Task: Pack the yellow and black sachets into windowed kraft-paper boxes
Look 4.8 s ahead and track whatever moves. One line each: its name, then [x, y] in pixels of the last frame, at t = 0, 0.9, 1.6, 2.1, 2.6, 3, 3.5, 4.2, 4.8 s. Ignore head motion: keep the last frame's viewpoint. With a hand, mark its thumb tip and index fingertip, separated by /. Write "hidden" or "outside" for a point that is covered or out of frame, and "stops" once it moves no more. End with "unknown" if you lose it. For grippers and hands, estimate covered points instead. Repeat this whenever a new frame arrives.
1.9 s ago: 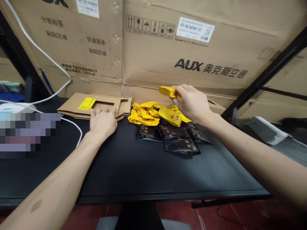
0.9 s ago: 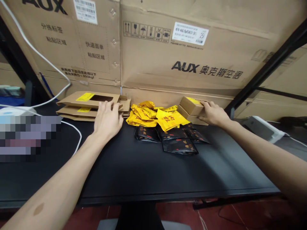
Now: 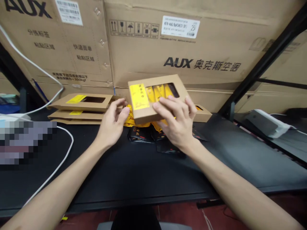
windowed kraft box with yellow label: [158, 98] [154, 116] [155, 112] [179, 118] [174, 118] [166, 115] [165, 116] [173, 81] [179, 58]
left hand: [130, 106]/[127, 99] [128, 107]/[122, 103] [123, 102]/[114, 105] [136, 117]/[134, 112] [140, 125]/[132, 110] [137, 115]/[130, 109] [135, 114]/[129, 99] [120, 105]/[121, 106] [137, 125]/[136, 126]
right hand: [156, 116]/[149, 105] [169, 116]/[168, 104] [163, 116]/[161, 118] [177, 112]/[178, 114] [182, 110]/[181, 114] [182, 109]/[183, 114] [183, 107]/[183, 112] [182, 65]/[190, 65] [198, 35]/[203, 41]

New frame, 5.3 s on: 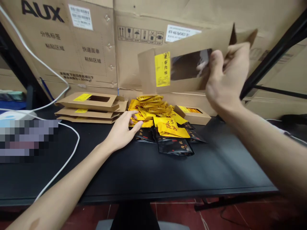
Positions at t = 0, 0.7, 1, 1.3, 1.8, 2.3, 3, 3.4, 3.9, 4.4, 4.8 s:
windowed kraft box with yellow label: [188, 65] [150, 109] [153, 108] [155, 107] [151, 115] [159, 105] [173, 96] [149, 110] [107, 81] [96, 98] [96, 105]
bunch of yellow sachets: hidden hidden hidden hidden hidden hidden hidden hidden [153, 98] [149, 99] [158, 93]
left hand: [142, 122]/[139, 115] [138, 110]/[138, 104] [138, 113]/[135, 109] [140, 119]/[137, 107] [145, 124]/[145, 112] [137, 110]/[131, 104] [141, 116]/[136, 111] [136, 107]/[136, 103] [101, 85]/[96, 81] [84, 88]/[49, 82] [118, 110]/[115, 109]
right hand: [212, 52]/[221, 57] [170, 110]/[170, 105] [176, 107]/[174, 104] [178, 105]/[175, 105] [168, 116]/[157, 121] [175, 106]/[169, 114] [187, 102]/[183, 111] [169, 112]/[165, 124] [183, 106]/[189, 97] [149, 110]/[153, 96] [158, 100]/[162, 91]

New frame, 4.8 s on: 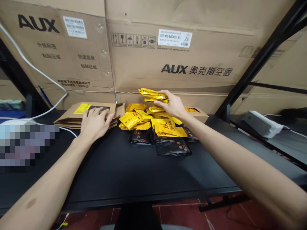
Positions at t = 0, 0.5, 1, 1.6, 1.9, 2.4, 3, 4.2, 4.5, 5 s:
windowed kraft box with yellow label: [94, 110] [93, 111] [92, 112] [92, 113] [92, 112] [92, 113] [91, 114] [88, 104] stops
windowed kraft box with yellow label: [195, 114] [195, 114] [195, 114] [195, 114] [195, 114] [195, 114] [192, 114] [154, 112] [151, 118] [146, 120]
bunch of yellow sachets: [153, 95] [158, 88] [143, 111] [143, 111] [143, 111] [143, 111] [143, 111] hidden hidden hidden
left hand: [115, 114]/[113, 112] [113, 116]/[108, 114] [112, 117]/[108, 115] [113, 118]/[109, 116] [114, 117]/[109, 114] [116, 120]/[112, 115] [116, 122]/[109, 117] [130, 108]/[125, 104] [123, 105]/[122, 105] [120, 104]/[121, 106]
right hand: [155, 101]/[157, 93] [166, 95]/[165, 84] [156, 105]/[161, 97] [159, 120]/[155, 117] [143, 119]/[146, 114] [155, 105]/[156, 101] [193, 121]/[194, 114] [148, 128]/[148, 117] [165, 116]/[163, 108] [164, 120]/[165, 103]

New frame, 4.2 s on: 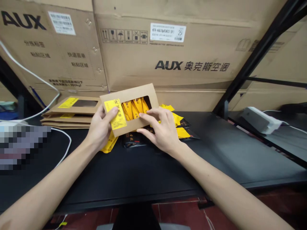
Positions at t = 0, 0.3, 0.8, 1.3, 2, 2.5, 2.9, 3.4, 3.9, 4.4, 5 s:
windowed kraft box with yellow label: [130, 109] [128, 115] [124, 118] [112, 114] [140, 109] [139, 112] [140, 113] [138, 114] [134, 109] [170, 67] [182, 42]
left hand: [120, 106]/[116, 103] [112, 104]/[112, 104] [108, 103]/[111, 104] [102, 101]/[103, 105] [122, 112]/[120, 101] [124, 119]/[120, 110] [124, 119]/[120, 109] [119, 110]/[118, 104] [113, 107]/[119, 101] [114, 110]/[113, 112] [116, 114]/[118, 116]
right hand: [139, 126]/[139, 115] [157, 114]/[155, 106] [156, 117]/[158, 100] [155, 116]/[152, 107] [162, 108]/[161, 114] [164, 107]/[166, 115] [167, 109]/[166, 115] [167, 107]/[168, 116] [170, 101]/[169, 109] [183, 45]/[185, 53] [204, 18]/[203, 27]

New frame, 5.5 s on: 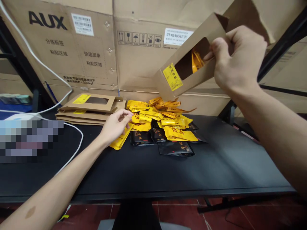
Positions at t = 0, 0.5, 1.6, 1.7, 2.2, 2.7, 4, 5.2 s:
windowed kraft box with yellow label: [192, 61] [152, 97] [147, 104] [149, 106] [151, 112] [105, 85] [109, 88] [90, 84]
orange-yellow sachet: [197, 61] [155, 96] [146, 105] [148, 106] [153, 114] [172, 104] [166, 114] hidden
orange-yellow sachet: hidden hidden hidden hidden hidden hidden [162, 104] [147, 101]
left hand: [131, 116]/[132, 117] [129, 105]/[126, 102] [137, 112]/[136, 100] [139, 113]/[137, 100] [143, 118]/[141, 111] [104, 101]/[98, 94] [112, 100]/[102, 96] [95, 95]/[87, 92]
right hand: [217, 40]/[217, 52] [167, 94]/[166, 100] [157, 111]/[149, 115] [155, 114]/[148, 111] [154, 110]/[151, 104] [176, 107]/[174, 101] [167, 116]/[165, 110] [157, 101]/[154, 103]

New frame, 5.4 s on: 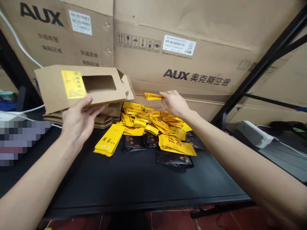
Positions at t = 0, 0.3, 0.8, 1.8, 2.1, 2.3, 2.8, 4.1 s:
windowed kraft box with yellow label: [90, 86] [96, 88] [111, 90] [135, 104] [133, 102] [134, 101] [80, 87] [88, 108]
orange-yellow sachet: [153, 96] [151, 105] stops
left hand: [97, 98]/[87, 94] [103, 100]/[93, 97] [107, 101]/[100, 97] [116, 112]/[114, 97] [114, 112]/[116, 100] [115, 112]/[116, 99] [75, 97]/[65, 87] [99, 119]/[102, 117]
right hand: [162, 99]/[159, 94] [171, 113]/[173, 114] [177, 117]/[179, 115] [152, 118]/[152, 115] [154, 118]/[152, 116] [155, 117]/[155, 115] [155, 118]/[153, 122] [152, 122]/[150, 126]

